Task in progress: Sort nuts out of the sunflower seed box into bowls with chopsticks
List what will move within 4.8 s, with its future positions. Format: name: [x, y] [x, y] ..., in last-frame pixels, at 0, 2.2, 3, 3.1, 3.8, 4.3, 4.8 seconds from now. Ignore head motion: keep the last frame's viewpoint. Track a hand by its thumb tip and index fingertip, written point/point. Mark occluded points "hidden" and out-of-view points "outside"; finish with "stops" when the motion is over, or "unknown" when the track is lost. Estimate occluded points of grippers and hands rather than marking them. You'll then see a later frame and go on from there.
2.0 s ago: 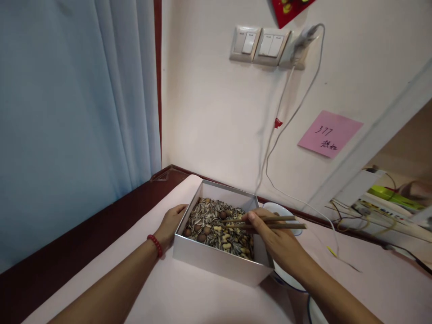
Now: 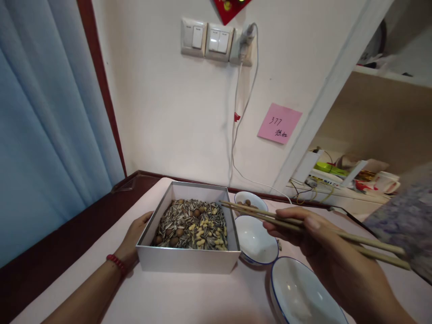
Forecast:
pair of wooden chopsticks: [307, 229] [342, 237] [207, 219] [207, 219] [314, 236] [376, 266] [241, 222]
right hand: [302, 215]/[279, 213] [333, 220]/[311, 219] [196, 212]/[196, 226] [196, 211]/[198, 225] [310, 222]/[291, 223] [366, 246]/[345, 246] [234, 211]/[224, 218]

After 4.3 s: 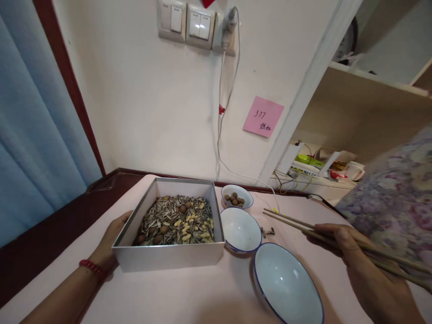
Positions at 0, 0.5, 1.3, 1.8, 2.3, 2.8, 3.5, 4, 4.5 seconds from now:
pair of wooden chopsticks: [341, 244] [222, 215] [199, 219] [251, 220] [305, 221] [200, 208] [209, 211] [328, 241] [302, 226]
right hand: [333, 227]/[317, 229] [215, 205]/[206, 212] [193, 208]/[189, 220] unknown

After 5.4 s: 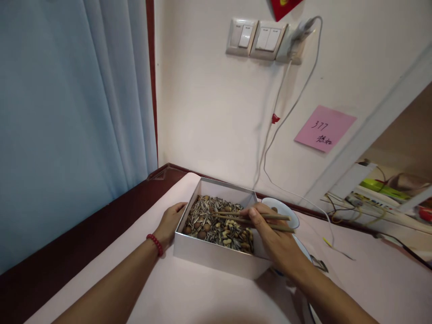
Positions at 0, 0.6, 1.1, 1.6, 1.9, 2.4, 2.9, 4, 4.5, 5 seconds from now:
pair of wooden chopsticks: [253, 219] [312, 240] [390, 267] [240, 203] [241, 205] [415, 269] outside [277, 219] [320, 240] [379, 269]

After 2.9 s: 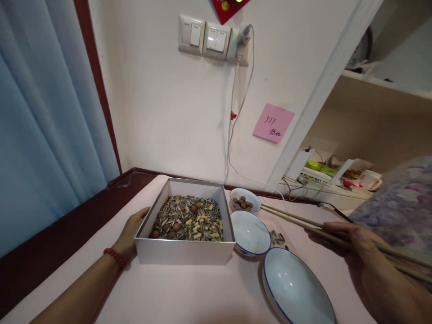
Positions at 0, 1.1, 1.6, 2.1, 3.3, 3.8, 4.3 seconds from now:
pair of wooden chopsticks: [343, 239] [232, 208] [264, 218] [302, 230] [241, 215] hidden hidden
right hand: [351, 225]/[328, 227] [233, 195]/[226, 203] unknown

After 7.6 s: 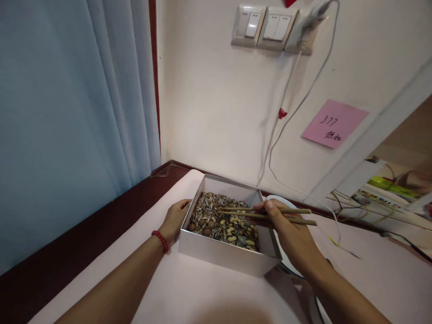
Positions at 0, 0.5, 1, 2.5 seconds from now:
pair of wooden chopsticks: [267, 213] outside outside outside
right hand: [264, 201]/[255, 209] outside outside/[405, 264] outside

